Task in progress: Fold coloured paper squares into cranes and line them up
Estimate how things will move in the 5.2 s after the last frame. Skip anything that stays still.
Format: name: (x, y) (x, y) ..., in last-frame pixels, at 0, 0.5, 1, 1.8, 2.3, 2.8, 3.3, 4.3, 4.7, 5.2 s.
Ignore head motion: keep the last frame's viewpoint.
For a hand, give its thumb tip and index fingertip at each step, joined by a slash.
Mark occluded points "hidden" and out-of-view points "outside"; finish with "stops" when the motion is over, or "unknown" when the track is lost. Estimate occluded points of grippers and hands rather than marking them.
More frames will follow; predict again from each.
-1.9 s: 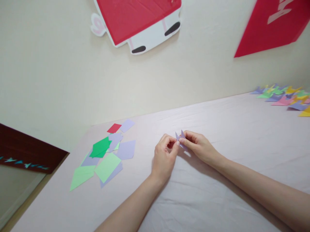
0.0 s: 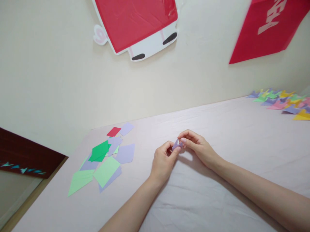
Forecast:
purple paper crane: (178, 144) (179, 142) (184, 138) (181, 140) (184, 141) (184, 142) (185, 142) (184, 141) (187, 143) (181, 142)
left hand: (181, 146)/(181, 152) (180, 146)/(181, 152) (181, 147)/(180, 152) (178, 141)/(179, 143) (178, 141)/(178, 145) (178, 143)/(178, 147) (181, 144)/(180, 146) (180, 143)/(180, 145) (182, 144)/(183, 144) (177, 141)/(177, 146)
right hand: (180, 140)/(180, 142) (178, 142)/(181, 145) (183, 135)/(186, 139) (181, 140)/(180, 143) (180, 142)/(180, 144) (180, 142)/(177, 144) (180, 142)/(180, 145) (180, 141)/(181, 143) (181, 139)/(183, 142) (181, 139)/(185, 138)

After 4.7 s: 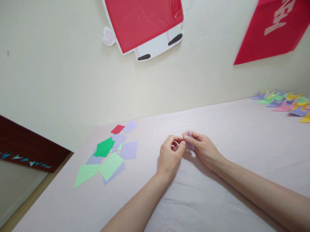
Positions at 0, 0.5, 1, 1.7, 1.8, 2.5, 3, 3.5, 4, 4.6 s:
purple paper crane: (189, 141) (183, 140) (178, 140) (178, 140) (180, 140) (181, 139) (180, 139) (178, 137) (179, 137) (181, 143)
left hand: (185, 142)/(185, 143) (180, 139)/(180, 144) (175, 137)/(174, 143) (175, 137)/(175, 145) (176, 137)/(176, 145) (181, 139)/(179, 144) (180, 138)/(179, 141) (179, 139)/(177, 141) (179, 140)/(173, 139) (184, 144)/(180, 152)
right hand: (184, 137)/(185, 140) (183, 137)/(188, 136) (184, 143)/(180, 140) (181, 141)/(180, 141) (181, 139)/(182, 141) (181, 137)/(184, 132) (181, 137)/(183, 141) (181, 137)/(183, 140) (181, 138)/(182, 133) (182, 139)/(183, 145)

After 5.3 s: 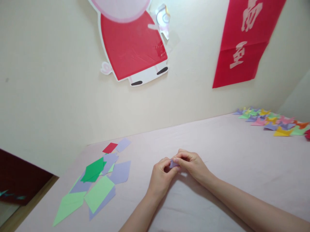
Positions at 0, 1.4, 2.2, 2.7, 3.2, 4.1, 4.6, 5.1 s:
purple paper crane: (173, 164) (172, 162) (171, 155) (170, 159) (169, 160) (303, 137) (300, 137) (298, 137)
left hand: (178, 167)/(173, 173) (175, 165)/(171, 172) (170, 161)/(171, 162) (172, 165)/(173, 161) (171, 161)/(170, 152) (173, 163)/(176, 159) stops
right hand: (174, 159)/(174, 165) (174, 157)/(175, 160) (173, 157)/(173, 161) (172, 158)/(173, 162) (175, 160)/(171, 162) (307, 137)/outside unknown

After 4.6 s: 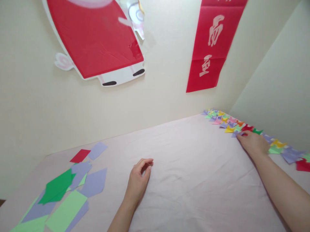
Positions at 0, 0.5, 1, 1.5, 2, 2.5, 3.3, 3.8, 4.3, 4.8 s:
dark green paper square: (58, 186) (58, 186) (58, 186) (58, 186) (60, 186) (92, 185) (157, 182) (163, 176) (161, 175) (161, 174)
left hand: (150, 167)/(153, 163) (150, 167)/(154, 163) (149, 168)/(154, 164) (82, 196)/(86, 183) (65, 191)/(62, 181) unknown

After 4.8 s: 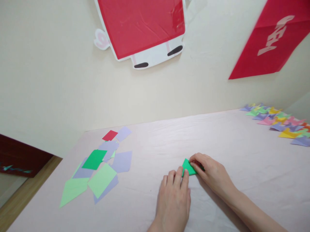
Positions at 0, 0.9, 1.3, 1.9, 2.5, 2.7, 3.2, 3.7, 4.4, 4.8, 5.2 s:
dark green paper square: (187, 168) (187, 168) (190, 168) (191, 171) (187, 176) (192, 181) (188, 173) (186, 170) stops
left hand: (186, 189)/(188, 171) (203, 198)/(194, 175) (203, 197)/(194, 175) (181, 196)/(177, 181) (187, 196)/(179, 165) (195, 205)/(189, 170) (197, 205)/(185, 176) (194, 198)/(189, 174) (195, 195)/(188, 173) (194, 196)/(189, 172) (196, 198)/(190, 174)
right hand: (193, 163)/(191, 165) (193, 162)/(191, 165) (195, 170)/(191, 165) (215, 168)/(204, 161) (200, 174)/(193, 177) (197, 169)/(195, 176) (198, 180)/(196, 184) (194, 167)/(190, 169) (192, 165)/(188, 167) stops

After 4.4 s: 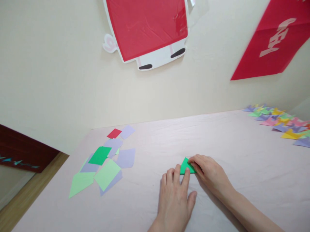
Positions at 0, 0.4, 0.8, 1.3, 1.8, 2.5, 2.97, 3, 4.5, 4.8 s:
left hand: (195, 191)/(189, 170) (194, 192)/(190, 169) (196, 194)/(191, 171) (195, 193)/(191, 172) (195, 193)/(190, 175) (180, 191)/(175, 177) (183, 193)/(184, 162) (183, 193)/(183, 162) (195, 207)/(188, 179) (196, 207)/(189, 179)
right hand: (193, 162)/(189, 165) (192, 162)/(189, 165) (193, 162)/(189, 165) (193, 162)/(189, 165) (190, 169)/(189, 167) (211, 168)/(201, 158) (199, 173)/(189, 169) (199, 173)/(189, 170) (186, 164)/(187, 168) (187, 164)/(187, 168)

